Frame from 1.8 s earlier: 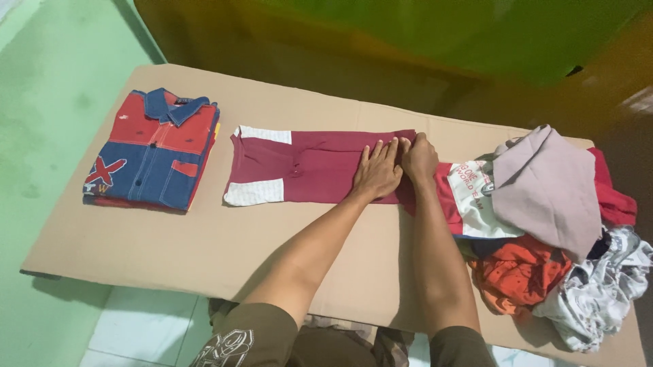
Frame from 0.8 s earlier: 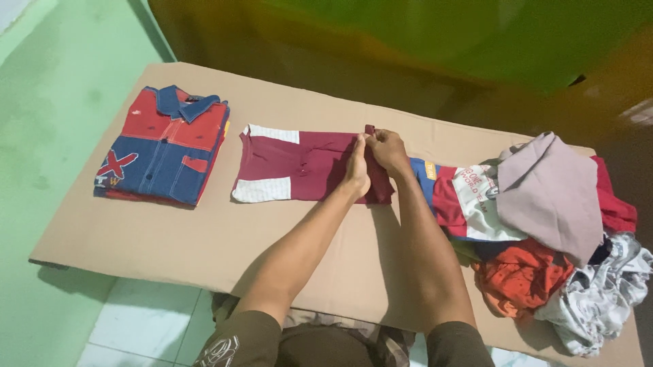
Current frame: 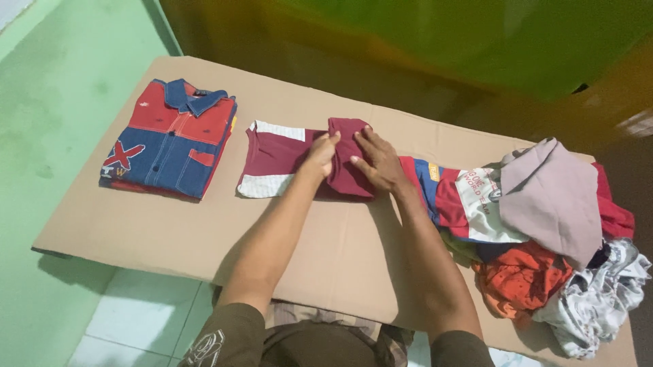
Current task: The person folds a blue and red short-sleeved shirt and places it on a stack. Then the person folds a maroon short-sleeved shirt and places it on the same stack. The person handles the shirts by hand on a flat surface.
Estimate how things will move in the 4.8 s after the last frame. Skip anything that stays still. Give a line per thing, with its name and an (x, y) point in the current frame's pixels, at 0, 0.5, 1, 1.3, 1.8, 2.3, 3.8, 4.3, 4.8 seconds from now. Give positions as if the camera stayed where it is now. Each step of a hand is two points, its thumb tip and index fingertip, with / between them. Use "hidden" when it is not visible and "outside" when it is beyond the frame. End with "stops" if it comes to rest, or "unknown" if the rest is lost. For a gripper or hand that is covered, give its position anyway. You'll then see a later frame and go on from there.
maroon and white shirt: (311, 159) (304, 156) (291, 157) (289, 157) (289, 156) (287, 155) (290, 155) stops
left hand: (343, 131)/(341, 128) (292, 125)/(293, 123) (265, 125)/(259, 123) (261, 129)/(259, 125) (267, 157)/(250, 126) (257, 167)/(250, 136) (281, 158)/(275, 131) (283, 156)/(263, 140) (284, 155)/(275, 131)
right hand: (351, 158)/(354, 134) (308, 179)/(313, 146) (291, 186)/(296, 153) (291, 189)/(295, 153) (290, 196)/(291, 178) (290, 190)/(288, 188) (294, 156)/(303, 137) (280, 196)/(298, 151) (298, 161)/(312, 142)

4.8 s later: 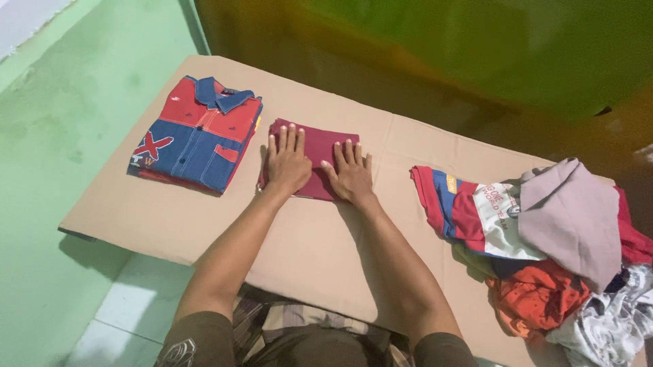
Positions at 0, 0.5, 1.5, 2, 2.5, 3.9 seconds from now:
left hand: (308, 155)/(301, 132) (315, 147)/(289, 126) (308, 141)/(288, 125) (302, 145)/(298, 136) (297, 149)/(293, 146) (278, 137)/(292, 130)
right hand: (321, 162)/(335, 145) (323, 148)/(345, 137) (349, 153)/(359, 155) (346, 148)/(355, 147) (335, 146)/(335, 136) (336, 143)/(334, 171)

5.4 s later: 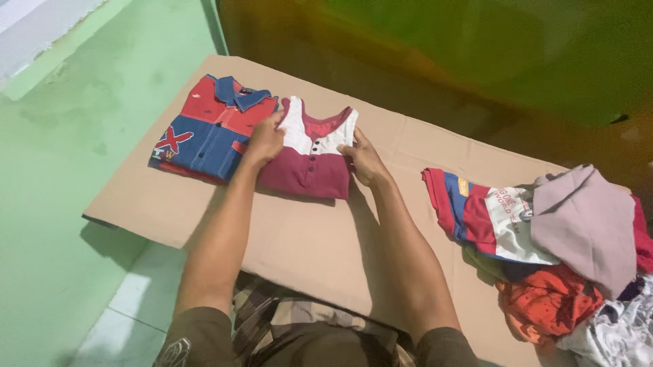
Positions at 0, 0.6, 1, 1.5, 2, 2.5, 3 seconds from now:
maroon and white shirt: (310, 153) (248, 124) (219, 121) (217, 125) (218, 134) stops
left hand: (284, 130)/(285, 112) (221, 95)/(224, 78) (189, 89)/(196, 76) (176, 113)/(169, 94) (179, 128)/(169, 115) (222, 122)/(197, 105) (242, 138)/(211, 111)
right hand: (337, 148)/(342, 122) (282, 139)/(292, 100) (248, 137)/(266, 100) (230, 155)/(258, 107) (230, 174)/(253, 126) (235, 156)/(254, 118) (235, 171)/(263, 125)

